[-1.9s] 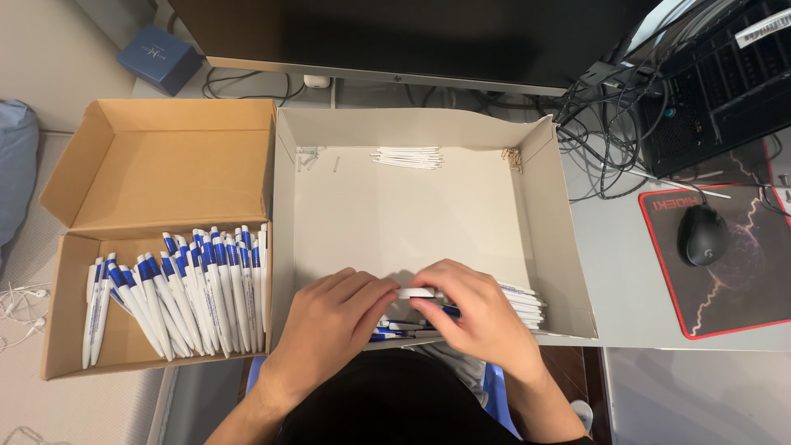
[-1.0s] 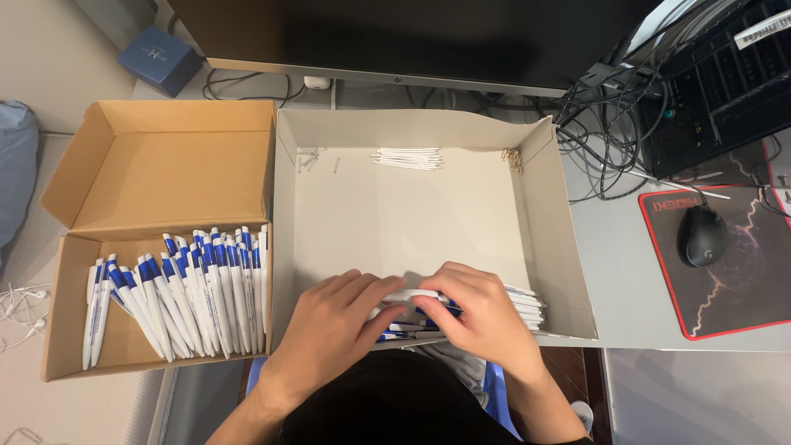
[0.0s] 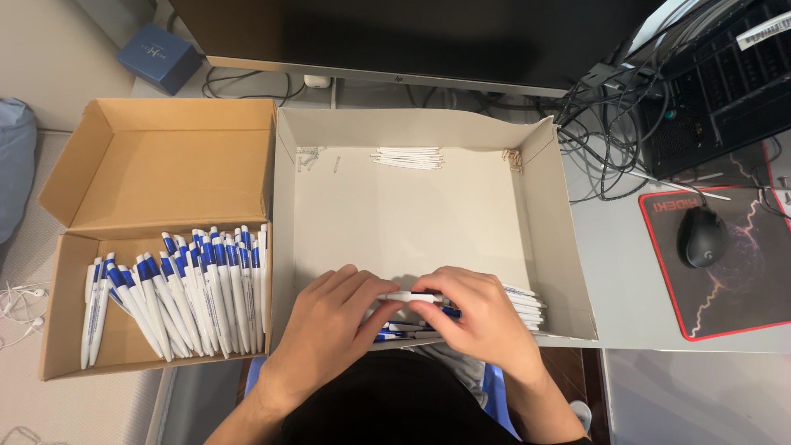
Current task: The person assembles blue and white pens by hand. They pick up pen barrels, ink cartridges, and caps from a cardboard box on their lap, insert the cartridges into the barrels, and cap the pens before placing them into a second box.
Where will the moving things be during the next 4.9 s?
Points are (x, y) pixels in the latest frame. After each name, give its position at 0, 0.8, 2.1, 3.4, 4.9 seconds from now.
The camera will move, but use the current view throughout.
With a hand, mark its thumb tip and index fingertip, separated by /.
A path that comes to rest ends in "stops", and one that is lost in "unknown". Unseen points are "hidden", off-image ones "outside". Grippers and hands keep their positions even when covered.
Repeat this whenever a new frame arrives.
thin white ink cartridge: hidden hidden hidden (395, 172) (490, 302)
left hand: (401, 304)/(394, 289) (385, 323)/(388, 306) (226, 265)/(212, 245) (336, 161)/(330, 169) (388, 343)/(388, 347)
right hand: (412, 303)/(416, 292) (425, 307)/(419, 295) (479, 224)/(486, 233) (418, 176)/(416, 167) (472, 312)/(470, 312)

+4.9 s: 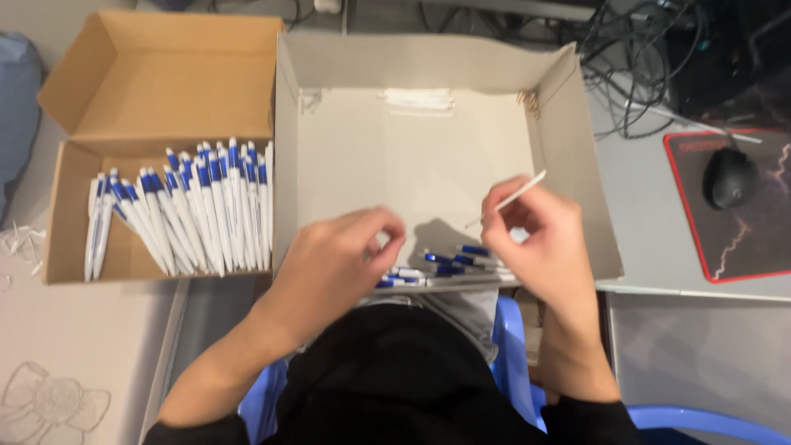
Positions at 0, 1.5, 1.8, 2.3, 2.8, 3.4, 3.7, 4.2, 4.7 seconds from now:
thin white ink cartridge: (508, 199) (471, 237) (468, 242) (465, 244) (459, 237) (450, 225) (431, 216) (369, 194) (389, 204)
small silver spring: hidden (415, 232) (424, 242) hidden hidden (450, 197) (429, 183) (398, 164) (430, 195)
left hand: (399, 239)/(400, 241) (394, 234)/(409, 230) (407, 239)/(420, 241) (428, 243)/(440, 244) (450, 251)/(469, 247) (452, 216)/(454, 207) (431, 198)/(431, 202) (386, 182)/(388, 182) (407, 201)/(411, 207)
right hand: (488, 212)/(486, 210) (457, 239)/(453, 234) (450, 242)/(440, 241) (450, 239)/(432, 243) (449, 242)/(439, 262) (448, 216)/(430, 230) (435, 220)/(411, 217) (507, 222)/(504, 230) (497, 211)/(496, 215)

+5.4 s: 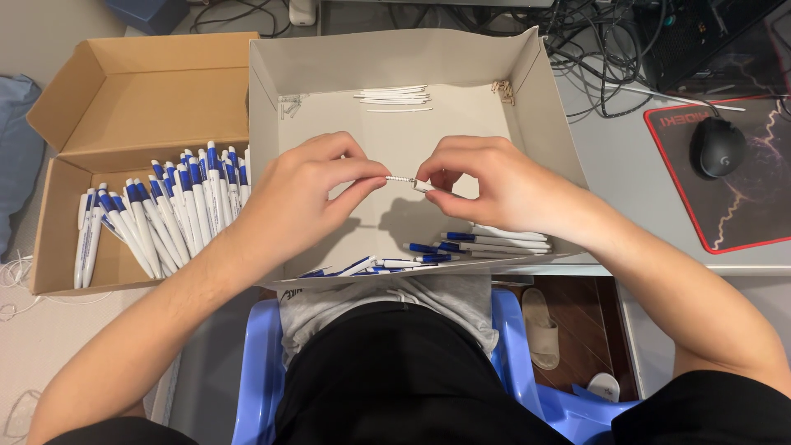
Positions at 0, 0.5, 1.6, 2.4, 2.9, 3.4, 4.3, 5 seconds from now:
white pen barrel: (433, 189) (428, 192) (420, 200) (417, 202) (418, 201) (399, 200) (367, 187) (359, 184)
blue pen cap with white clip: (358, 265) (358, 265) (358, 265) (362, 265) (361, 231) (373, 230) (364, 211) (370, 196)
left hand: (374, 174)/(387, 181) (375, 179)/(385, 184) (333, 267)/(341, 252) (355, 273)/(362, 260) (361, 236)/(367, 226) (383, 228)/(397, 223) (371, 218)/(381, 212) (376, 200)/(379, 194)
right hand: (432, 192)/(426, 189) (427, 195)/(421, 193) (429, 197)/(417, 188) (427, 199)/(414, 191) (426, 196)/(416, 190) (411, 192)/(395, 188) (508, 101)/(507, 107) (517, 102)/(507, 106)

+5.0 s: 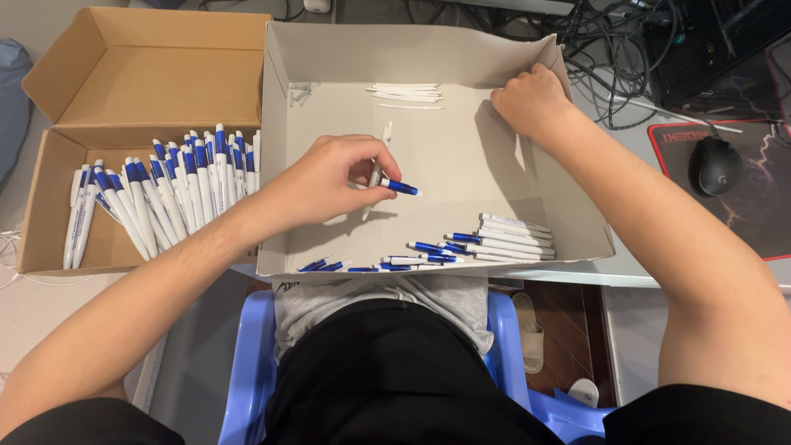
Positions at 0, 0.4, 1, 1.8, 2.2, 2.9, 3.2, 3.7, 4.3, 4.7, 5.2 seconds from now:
white pen barrel: (376, 176) (372, 172) (373, 165) (376, 173) (377, 174) (374, 171) (373, 173) (378, 179) (371, 213) stops
blue pen cap with white clip: (400, 187) (400, 179) (402, 171) (408, 184) (407, 186) (403, 183) (405, 181) (427, 195) (447, 202) (436, 203) (427, 207)
small copper-colored pen part: hidden hidden (438, 170) (431, 163) (425, 179) hidden hidden hidden hidden hidden hidden
left hand: (392, 193)/(395, 186) (392, 188)/(388, 183) (386, 180)/(390, 166) (396, 195)/(396, 182) (397, 197)/(394, 184) (393, 194)/(390, 185) (394, 194)/(390, 184) (396, 208)/(402, 196) (381, 223)/(394, 204) (387, 214)/(400, 203) (385, 216)/(402, 205)
right hand: (527, 107)/(516, 110) (514, 98)/(504, 95) (449, 174)/(435, 169) (444, 168)/(430, 160) (437, 181)/(424, 180) (426, 175)/(417, 174) (427, 186)/(409, 173) (436, 194)/(425, 178) (449, 214)/(436, 188) (445, 208)/(430, 193) (436, 214)/(425, 201)

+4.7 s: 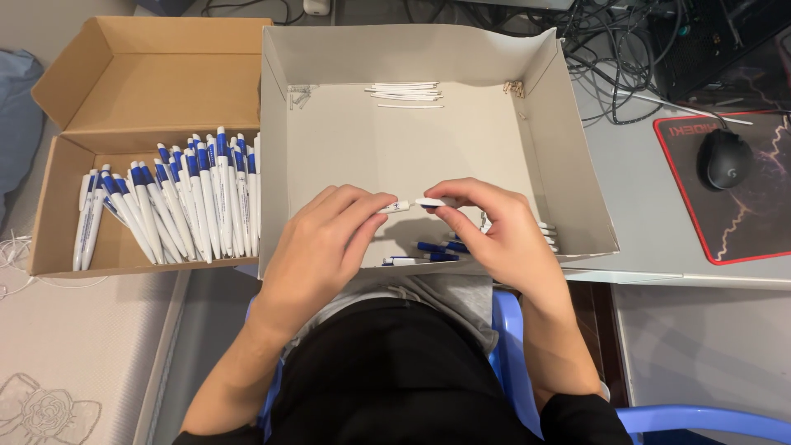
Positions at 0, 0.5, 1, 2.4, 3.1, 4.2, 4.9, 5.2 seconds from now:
left hand: (382, 215)/(396, 204) (381, 217)/(398, 206) (385, 219)/(398, 212) (405, 209)/(411, 197) (400, 207)/(408, 193) (404, 213)/(415, 195) (404, 218)/(414, 198) (400, 213)/(409, 197)
right hand: (440, 208)/(424, 193) (432, 215)/(420, 202) (425, 217)/(409, 206) (430, 188)/(426, 219) (427, 204)/(419, 181) (432, 195)/(428, 217) (433, 193)/(433, 220) (424, 203)/(418, 172)

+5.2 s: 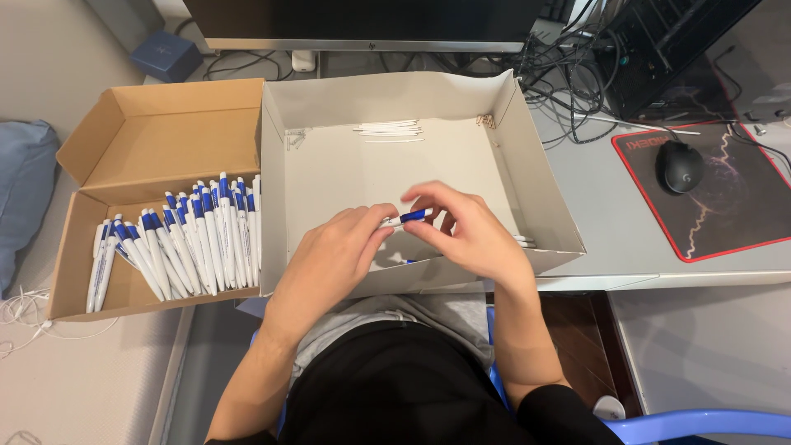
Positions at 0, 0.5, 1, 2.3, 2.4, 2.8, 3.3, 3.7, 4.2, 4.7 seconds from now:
white pen barrel: (371, 227) (373, 233) (373, 232) (371, 225) (368, 224) (185, 199) hidden hidden hidden hidden
blue pen cap with white clip: (415, 215) (410, 223) (411, 229) (410, 218) (408, 216) (181, 161) hidden hidden hidden hidden
left hand: (388, 233)/(395, 219) (391, 237)/(400, 219) (388, 240)/(397, 225) (383, 230)/(400, 220) (379, 230)/(397, 216) (199, 202)/(187, 188) (201, 215)/(183, 194) (329, 223)/(334, 209) (361, 144)/(362, 140) (372, 139)/(369, 140)
right hand: (409, 223)/(401, 197) (415, 211)/(406, 228) (414, 212)/(418, 243) (419, 212)/(409, 218) (418, 213)/(407, 217) (478, 214)/(476, 208) (472, 227)/(474, 237) (475, 227)/(476, 238) (472, 206)/(475, 212) (474, 198)/(473, 201)

